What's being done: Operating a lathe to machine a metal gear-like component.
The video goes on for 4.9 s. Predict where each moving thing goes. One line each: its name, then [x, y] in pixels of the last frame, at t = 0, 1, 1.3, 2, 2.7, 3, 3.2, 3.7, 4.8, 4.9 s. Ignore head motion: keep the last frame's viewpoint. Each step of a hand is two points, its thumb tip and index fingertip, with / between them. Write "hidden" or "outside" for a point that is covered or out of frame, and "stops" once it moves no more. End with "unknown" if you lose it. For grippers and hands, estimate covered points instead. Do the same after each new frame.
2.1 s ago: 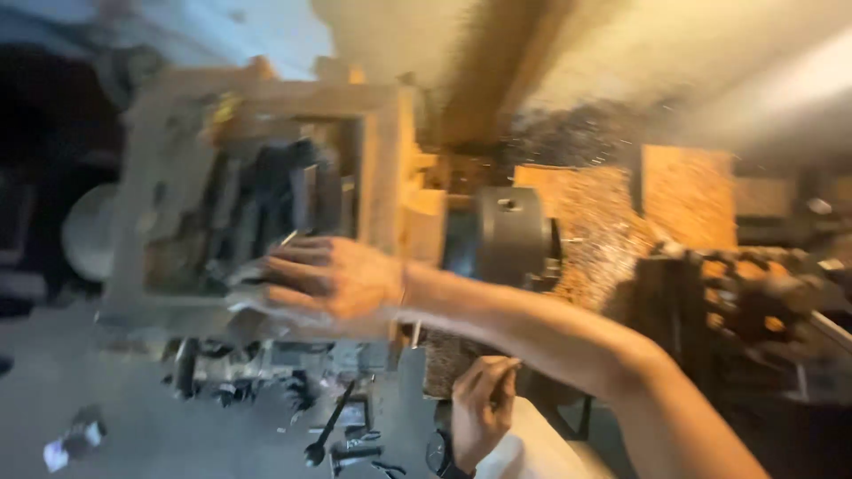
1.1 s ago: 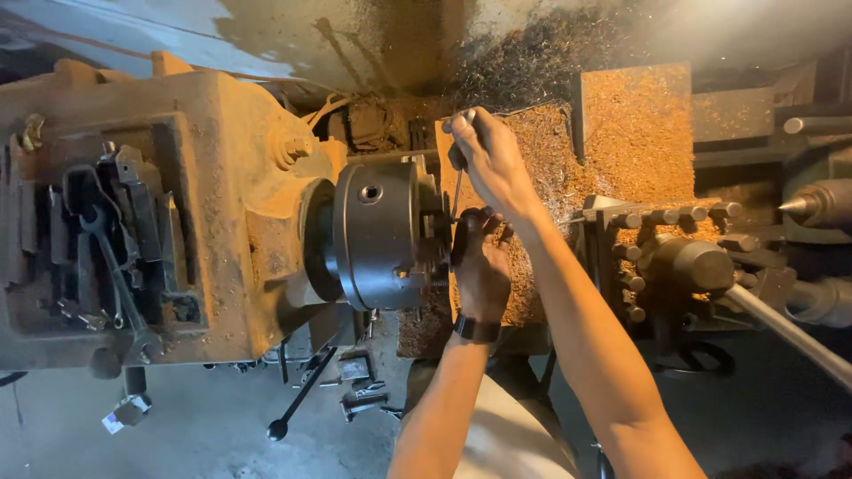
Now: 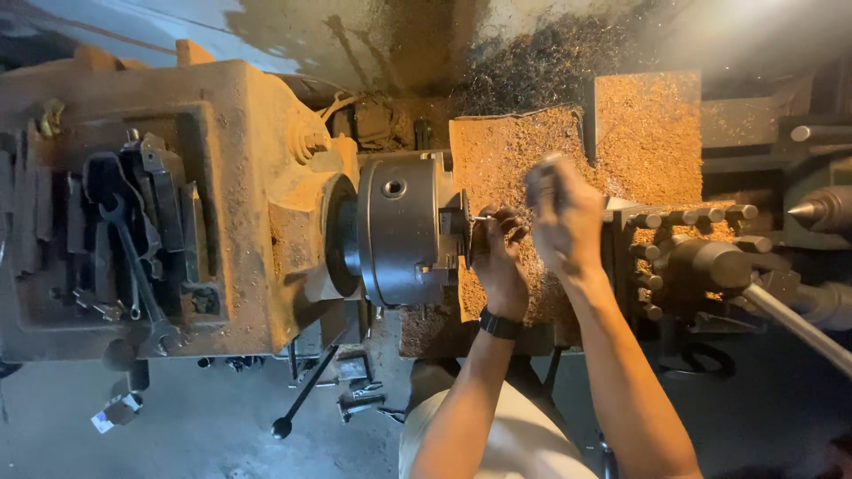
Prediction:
flat metal file with handle: [543, 180] [584, 311] [577, 355] outside outside [314, 425] [262, 415] [110, 385] outside outside
toothed metal gear: [467, 229] [492, 293] [490, 369] outside outside [267, 430] [165, 336] [138, 282] stops
small metal pin: [479, 218] [482, 289] [495, 369] hidden hidden outside outside outside outside outside
left hand: [493, 224]/[493, 212] [501, 321]/[502, 318] [500, 395]/[500, 361] outside outside outside outside outside outside outside
right hand: [541, 180]/[529, 182] [540, 302]/[537, 292] [526, 366]/[524, 365] outside outside [279, 459]/[270, 397] [177, 369]/[154, 307] [99, 400]/[105, 379] outside outside

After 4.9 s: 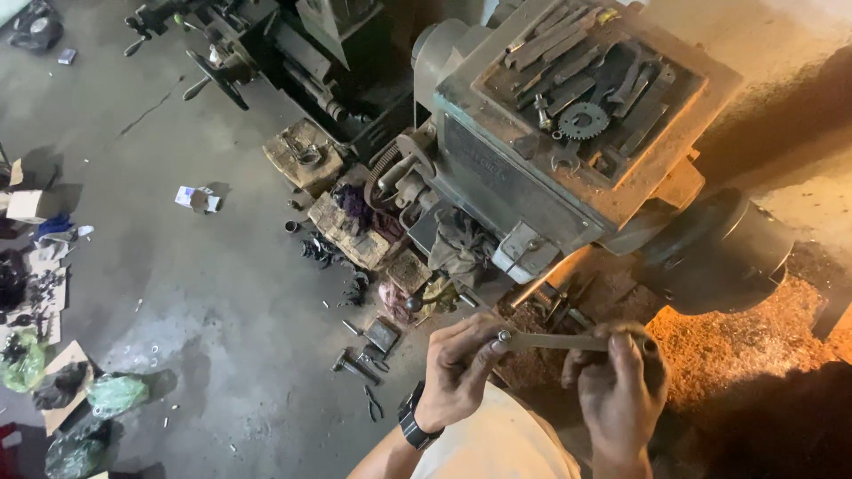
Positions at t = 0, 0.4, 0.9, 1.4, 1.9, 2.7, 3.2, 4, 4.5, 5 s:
flat metal file with handle: [576, 342] [656, 292] [621, 95] [618, 115] hidden hidden hidden hidden hidden hidden
small metal pin: [503, 335] [504, 272] hidden hidden hidden hidden hidden hidden hidden hidden
left hand: [504, 341]/[510, 332] [501, 285]/[504, 273] [553, 118]/[550, 110] [490, 176]/[481, 157] [206, 416]/[208, 411] outside outside outside outside outside
right hand: [627, 334]/[604, 332] [686, 299]/[672, 291] [621, 133]/[616, 105] [645, 146]/[637, 118] [281, 385]/[276, 387] outside outside outside outside outside

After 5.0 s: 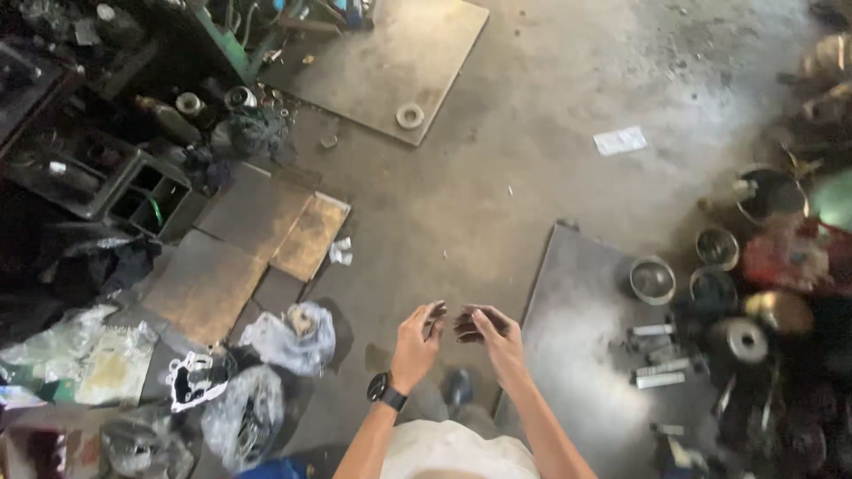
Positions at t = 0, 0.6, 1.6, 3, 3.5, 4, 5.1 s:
left hand: [442, 321]/[440, 304] outside/[481, 1] outside outside outside outside outside
right hand: [477, 313]/[464, 311] [531, 40]/[523, 48] outside outside outside outside outside

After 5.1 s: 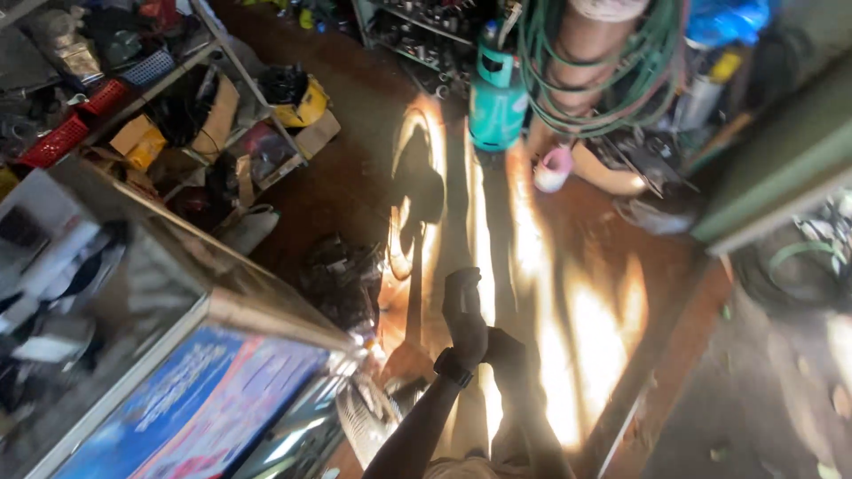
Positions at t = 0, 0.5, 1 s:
left hand: [470, 284]/[476, 274] [386, 67]/[384, 59] outside
right hand: [483, 344]/[477, 333] [421, 118]/[413, 118] [348, 0]/[347, 7]

